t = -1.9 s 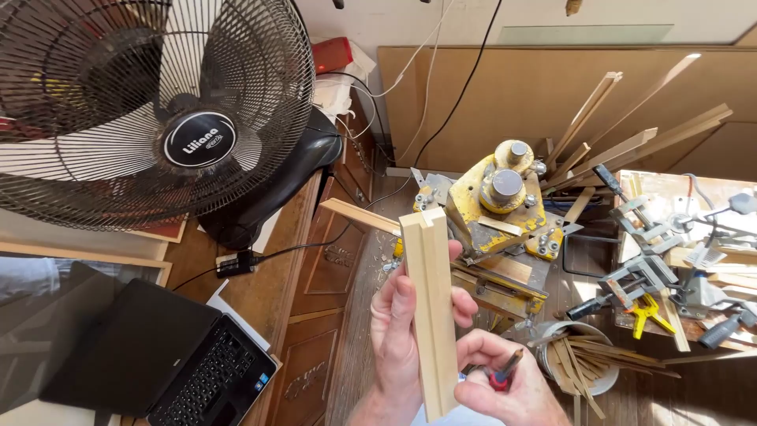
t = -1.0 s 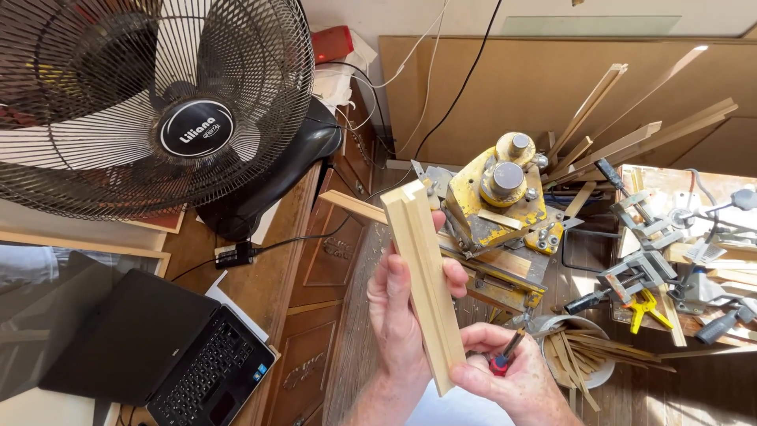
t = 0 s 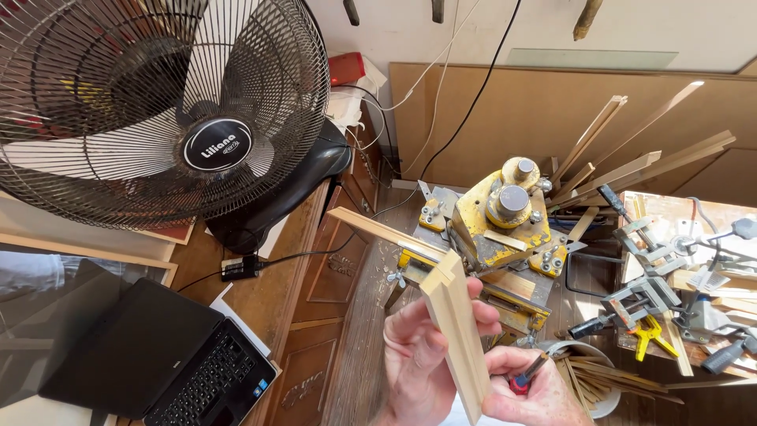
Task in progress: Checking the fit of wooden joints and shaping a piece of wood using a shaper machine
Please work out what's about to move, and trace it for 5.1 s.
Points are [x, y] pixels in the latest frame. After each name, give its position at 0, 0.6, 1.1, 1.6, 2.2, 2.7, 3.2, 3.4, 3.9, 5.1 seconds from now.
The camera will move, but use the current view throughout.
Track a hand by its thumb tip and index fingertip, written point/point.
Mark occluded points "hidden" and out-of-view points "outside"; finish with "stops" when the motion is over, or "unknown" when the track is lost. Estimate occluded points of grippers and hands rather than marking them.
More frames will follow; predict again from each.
longer pale mitred wood strip: [451, 346] [478, 370] [496, 383] [490, 389] [489, 373] [494, 368] [491, 368] [494, 367] [423, 286] [390, 233]
shorter pale wood strip: [465, 331] [491, 349] [511, 346] [519, 379] [520, 373] [523, 370] [519, 371] [523, 370] [443, 277] [407, 218]
red and blue pencil: [529, 372] [619, 400] [624, 400] [631, 400] [629, 364] [628, 355] [617, 360] [619, 364] [548, 348] [528, 346]
left hand: [438, 339]/[440, 298] [475, 377]/[492, 334] [479, 372]/[507, 351] [480, 392]/[489, 353] [472, 378]/[498, 344] [467, 380]/[482, 351] [468, 379]/[485, 347] [473, 374]/[498, 342] [394, 233]/[427, 203] [351, 206]/[356, 164]
right hand: [476, 399]/[471, 382] [533, 360]/[551, 329] [520, 378]/[515, 350] [512, 375]/[552, 373] [511, 344]/[526, 302] [516, 334]/[518, 311] [515, 338]/[517, 311] [514, 333]/[518, 310] [493, 350]/[474, 327] [457, 333]/[479, 293]

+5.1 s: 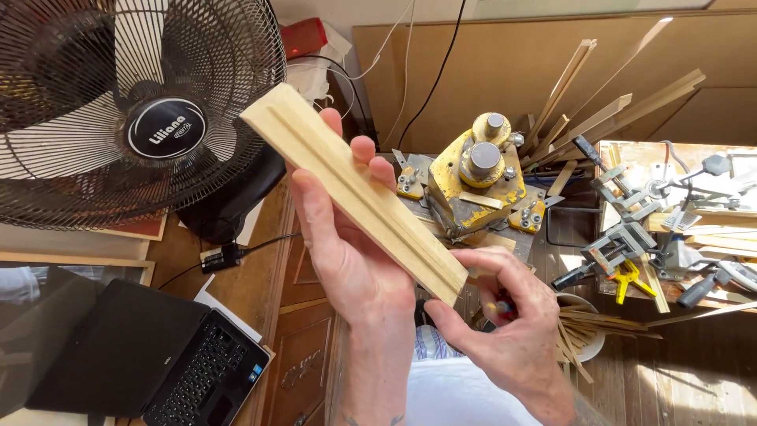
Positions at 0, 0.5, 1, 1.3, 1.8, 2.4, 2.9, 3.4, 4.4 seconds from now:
longer pale mitred wood strip: [350, 207] [344, 233] [360, 244] [398, 263] [470, 297] [482, 292] [477, 280] [475, 273] [473, 287]
shorter pale wood strip: [367, 189] [358, 211] [375, 222] [409, 243] [478, 283] hidden hidden hidden hidden
red and blue pencil: [504, 308] [520, 320] [537, 315] [550, 312] [600, 345] [605, 354] [610, 333] [606, 310] [571, 360]
left hand: [299, 181]/[304, 134] [282, 212]/[298, 155] [396, 276]/[392, 208] [430, 298]/[420, 235] [471, 311]/[455, 266] [457, 297]/[442, 264] [456, 285]/[439, 258] [456, 286]/[438, 261] [472, 278]/[448, 255]
right hand: [433, 303]/[452, 260] [448, 311]/[465, 267] [464, 308]/[481, 270] [484, 316]/[495, 276] [500, 349]/[527, 270] [492, 327]/[526, 295] [510, 274]/[545, 273] [512, 253]/[539, 254] [474, 313]/[525, 299]

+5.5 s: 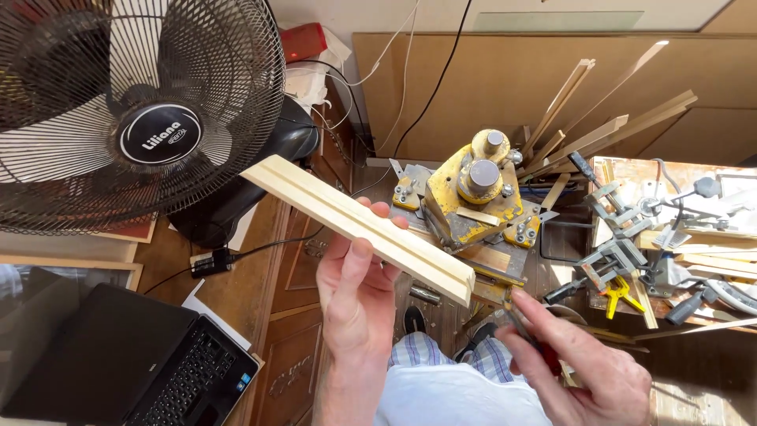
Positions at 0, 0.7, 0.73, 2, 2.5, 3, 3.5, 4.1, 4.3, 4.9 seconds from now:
longer pale mitred wood strip: [357, 237] [329, 272] [329, 274] [324, 276] [327, 275] [341, 256] [421, 279] [428, 274] [420, 283] [374, 278]
shorter pale wood strip: [368, 221] [336, 251] [335, 253] [330, 253] [333, 252] [347, 234] [430, 272] [439, 272] [446, 274] [494, 296]
red and blue pencil: [532, 337] [534, 346] [534, 343] [501, 334] [500, 330] [580, 347] [482, 343] [496, 334] [503, 334] [540, 339]
left hand: [364, 243]/[366, 205] [361, 299]/[352, 233] [361, 300]/[351, 234] [357, 306]/[345, 235] [361, 304]/[347, 235] [372, 276]/[360, 223] [446, 297]/[430, 272] [442, 300]/[427, 271] [431, 301]/[429, 279] [381, 287]/[377, 269]
right hand: [510, 341]/[523, 296] [532, 339]/[520, 308] [533, 340]/[522, 309] [522, 339]/[521, 320] [508, 354]/[517, 327] [566, 334]/[579, 321] [452, 315]/[455, 291] [456, 313]/[458, 291] [456, 320]/[456, 303] [522, 341]/[523, 308]

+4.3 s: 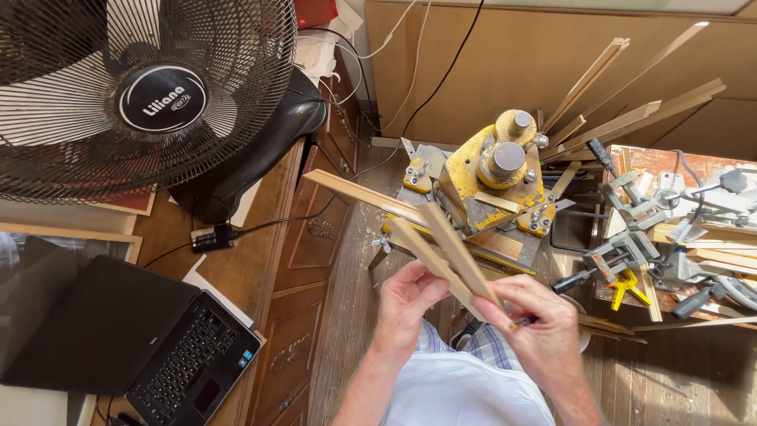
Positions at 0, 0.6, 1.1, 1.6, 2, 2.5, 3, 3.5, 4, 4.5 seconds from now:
longer pale mitred wood strip: [436, 266] [389, 259] [364, 257] [375, 262] [386, 266] [401, 276] [445, 274] [440, 272] [427, 245] [378, 219]
shorter pale wood strip: [462, 258] [506, 282] [455, 267] [445, 257] [449, 257] [446, 258] [446, 258] [450, 262] stops
red and blue pencil: [523, 322] [552, 327] [510, 306] [477, 290] [481, 282] [486, 272] [491, 263] stops
left hand: [448, 285]/[446, 263] [396, 269]/[393, 250] [367, 262]/[370, 239] [385, 269]/[382, 248] [393, 266]/[389, 252] [411, 276]/[405, 263] [455, 274]/[446, 266] [451, 274]/[440, 265] [428, 264]/[430, 255] [388, 232]/[401, 232]
right hand: [474, 305]/[475, 288] [534, 328]/[536, 296] [480, 292]/[482, 273] [474, 275]/[474, 263] [474, 279]/[480, 260] [483, 278]/[482, 263] [493, 274]/[482, 264] [515, 290]/[511, 281] [472, 278]/[478, 266] [492, 241]/[494, 232]

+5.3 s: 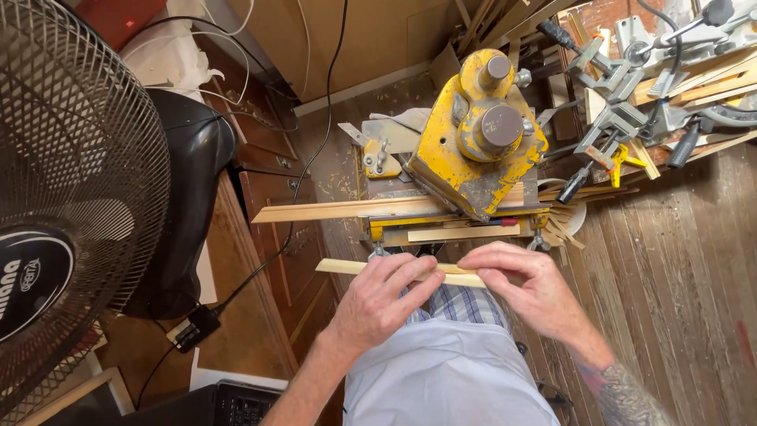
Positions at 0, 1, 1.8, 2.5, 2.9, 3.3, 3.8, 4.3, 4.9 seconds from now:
longer pale mitred wood strip: [402, 272] [378, 247] [318, 231] [360, 196] [376, 194] stops
left hand: [426, 278]/[438, 274] [402, 258]/[413, 247] [341, 229]/[337, 213] [376, 200]/[386, 189] [401, 199]/[404, 189] [396, 193]/[402, 188] [392, 196]/[401, 188] [401, 199]/[404, 186] [401, 197]/[404, 185]
right hand: [478, 270]/[460, 267] [433, 255]/[436, 238] [473, 269]/[467, 294] [445, 279]/[442, 284] [474, 271]/[468, 281] [582, 196]/[565, 192] [557, 182]/[546, 189] [560, 182]/[549, 193] [556, 177]/[548, 177]

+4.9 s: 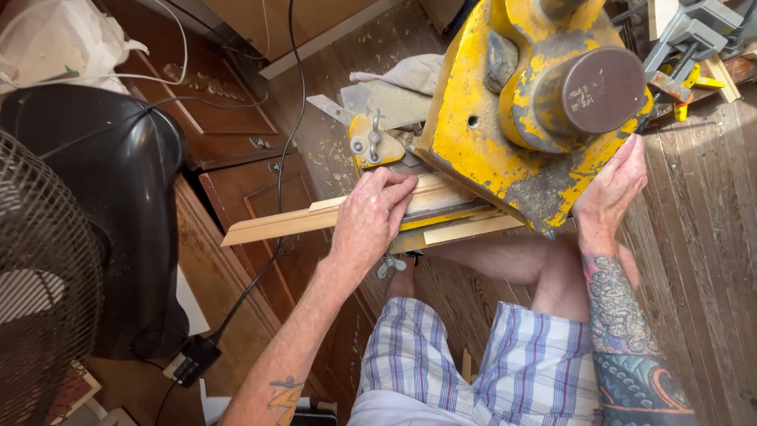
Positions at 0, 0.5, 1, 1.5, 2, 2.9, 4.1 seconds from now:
right hand: [633, 141]/[613, 138] [632, 141]/[602, 157] [630, 141]/[597, 158] [632, 141]/[595, 161] stops

